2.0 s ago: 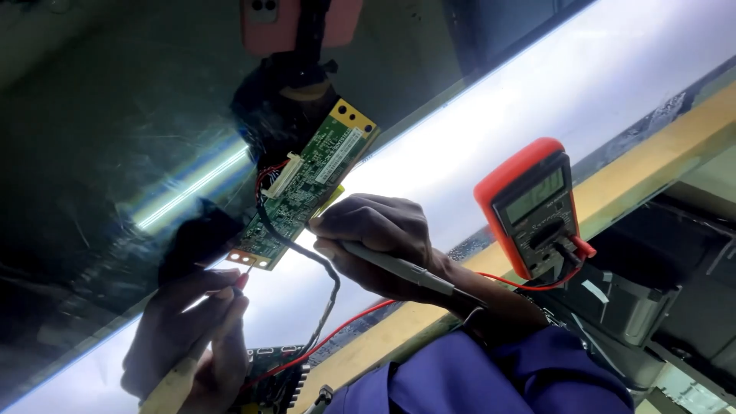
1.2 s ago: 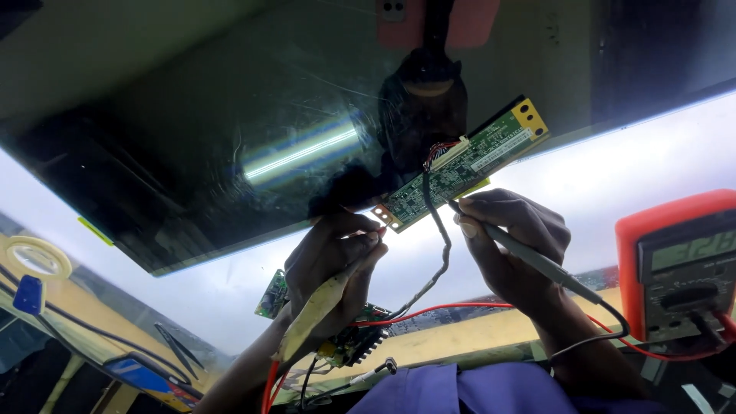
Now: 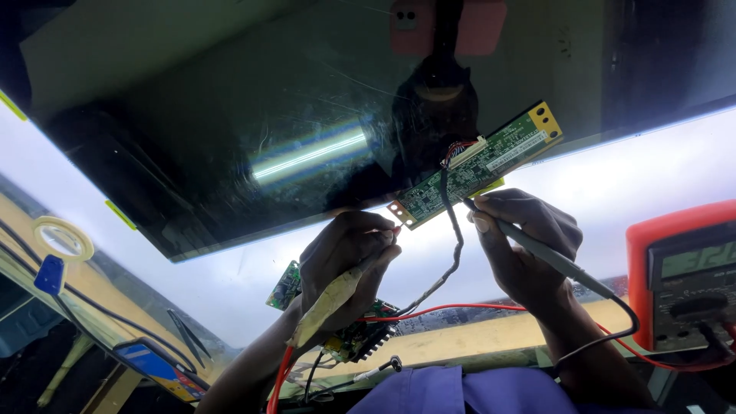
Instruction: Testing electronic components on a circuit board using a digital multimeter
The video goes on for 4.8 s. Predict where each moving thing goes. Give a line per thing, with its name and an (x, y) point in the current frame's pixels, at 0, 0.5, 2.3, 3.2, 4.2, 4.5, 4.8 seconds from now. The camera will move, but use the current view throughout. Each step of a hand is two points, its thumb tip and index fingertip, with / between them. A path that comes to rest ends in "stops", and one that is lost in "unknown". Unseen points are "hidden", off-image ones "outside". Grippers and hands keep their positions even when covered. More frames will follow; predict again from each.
red multimeter probe with taped handle: (339, 291) (118, 376) (53, 315) (59, 295) (96, 261) (69, 290) (60, 309)
grey-black multimeter probe: (538, 250) (530, 224) hidden (537, 249) (532, 250) (534, 253) (540, 261)
left hand: (398, 246)/(393, 242) (148, 323)/(147, 318) (62, 281)/(75, 278) (60, 275)/(77, 281) (73, 275)/(113, 263) (68, 273)/(85, 276) (65, 273)/(87, 272)
right hand: (479, 211)/(481, 208) (489, 198)/(493, 196) (564, 209)/(560, 177) (482, 216)/(484, 210) (474, 222)/(478, 212) (477, 223)/(480, 214) (478, 228)/(483, 217)

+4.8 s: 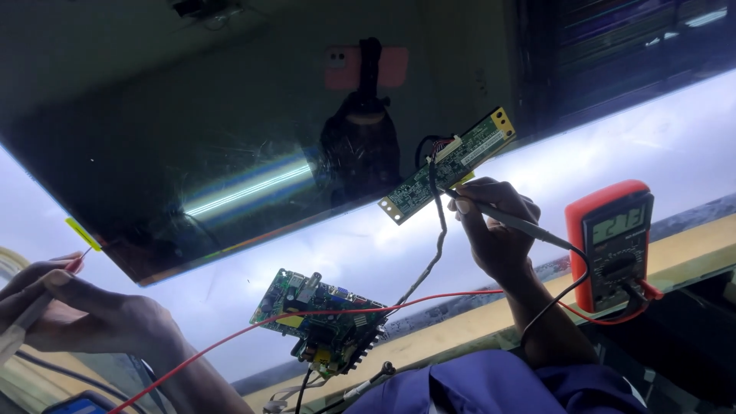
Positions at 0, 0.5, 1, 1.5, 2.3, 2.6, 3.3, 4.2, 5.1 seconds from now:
red multimeter probe with taped handle: (28, 317) (54, 294) (73, 281) (71, 281) (69, 284) (66, 286) (82, 282) (74, 282) (59, 296)
left hand: (39, 273)/(58, 276) (67, 251)/(79, 264) (94, 235)/(95, 247) (93, 235)/(98, 251) (95, 236)/(96, 253) (89, 238)/(87, 253) (84, 250)/(97, 262) (71, 255)/(101, 261) (82, 244)/(80, 256)
right hand: (461, 201)/(462, 194) (462, 197)/(461, 193) (479, 197)/(476, 192) (479, 196)/(477, 192) (477, 196)/(475, 193) (475, 196)/(474, 193) (479, 193)/(475, 194) (476, 191)/(473, 193) (472, 193)/(471, 192)

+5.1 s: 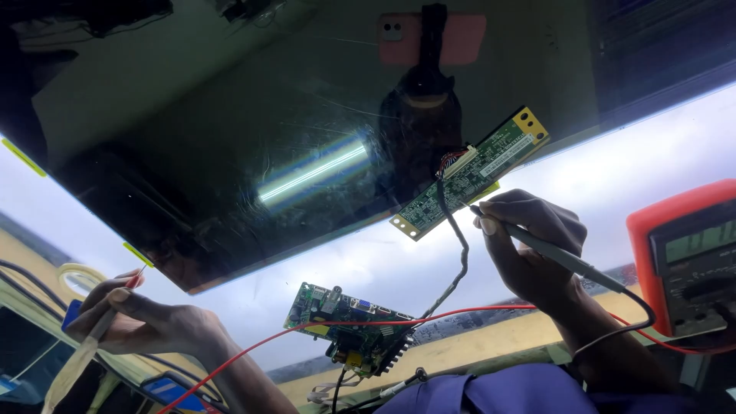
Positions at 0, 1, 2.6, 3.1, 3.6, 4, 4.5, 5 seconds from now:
red multimeter probe with taped handle: (94, 335) (105, 330) hidden hidden (101, 332) (84, 347) (77, 358) (80, 346)
grey-black multimeter probe: (545, 250) (540, 251) (529, 254) (529, 250) (530, 250) (531, 243) (535, 243) (531, 234)
left hand: (107, 290)/(112, 297) (116, 285)/(126, 290) unknown
right hand: (487, 216)/(486, 214) (480, 220)/(483, 218) (481, 218)/(474, 220) (477, 212)/(471, 214) (470, 213)/(478, 216) (472, 216)/(473, 211) (474, 214)/(473, 209) (468, 209)/(469, 208)

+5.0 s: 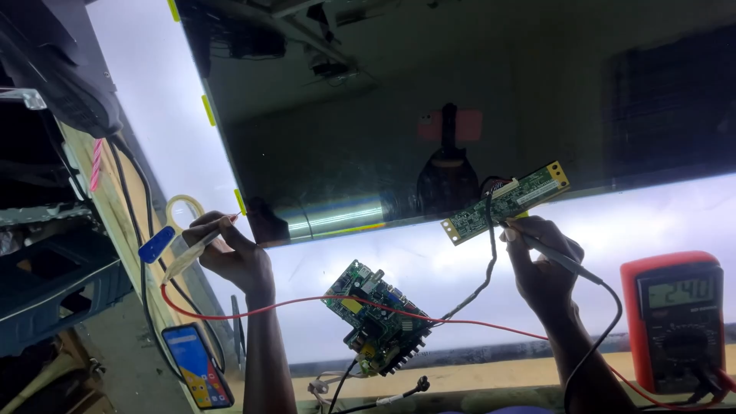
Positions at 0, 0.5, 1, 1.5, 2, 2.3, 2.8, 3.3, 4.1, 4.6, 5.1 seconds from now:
red multimeter probe with taped handle: (195, 248) (199, 245) (208, 242) (209, 242) (213, 240) (214, 239) (214, 240) (211, 242) (204, 246) stops
left hand: (220, 219)/(226, 222) (223, 217)/(222, 224) (229, 215)/(228, 221) (231, 213)/(233, 219) (235, 212)/(236, 217) (236, 210)/(239, 217) (235, 211)/(238, 218) (233, 211)/(239, 220) (229, 216)/(225, 222) (230, 218)/(212, 216) (228, 221)/(228, 224)

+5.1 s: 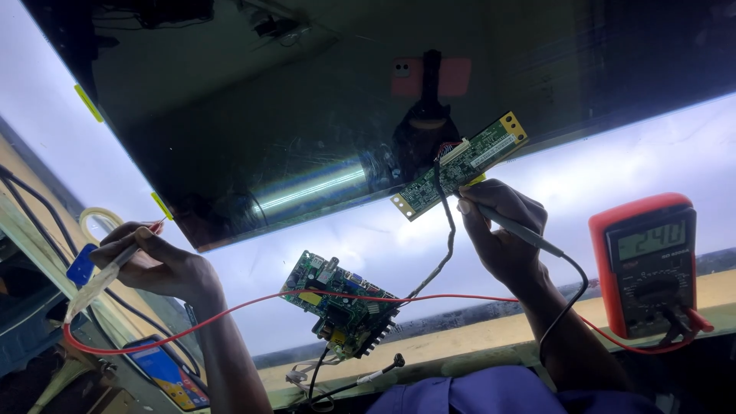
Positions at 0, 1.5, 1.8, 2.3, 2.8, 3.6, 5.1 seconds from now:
red multimeter probe with taped handle: (110, 270) (102, 274) (100, 272) (107, 268) (117, 267) (129, 255) (95, 263)
grey-black multimeter probe: (514, 228) (563, 219) (564, 218) (557, 215) (553, 217) (550, 219) (510, 230)
left hand: (136, 234)/(139, 238) (128, 234)/(133, 239) (130, 233)/(137, 241) (133, 232)/(141, 235) (131, 237)/(140, 238) (143, 237)/(154, 234) (126, 227)/(126, 227)
right hand: (466, 201)/(463, 197) (522, 209)/(514, 212) (521, 210)/(515, 211) (513, 208)/(506, 210) (506, 210)/(503, 213) (510, 218)/(517, 220) (463, 205)/(471, 200)

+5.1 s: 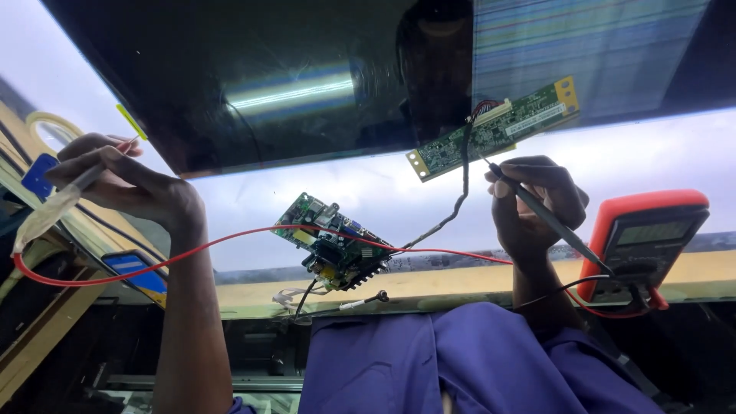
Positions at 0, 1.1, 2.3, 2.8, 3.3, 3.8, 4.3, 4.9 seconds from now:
grey-black multimeter probe: (545, 215) (552, 218) (548, 216) (547, 216) (544, 216) (544, 217) (547, 218) (567, 210)
left hand: (101, 150)/(101, 150) (102, 153)/(106, 155) (97, 155)/(101, 157) (104, 153)/(67, 150) (108, 156)/(106, 156) stops
right hand: (501, 178)/(509, 172) (506, 185)/(509, 176) (505, 182)/(507, 175) (504, 183)/(505, 175) (501, 180)/(504, 176) (503, 178)/(505, 177) (503, 178)/(506, 179) (519, 176)/(509, 166)

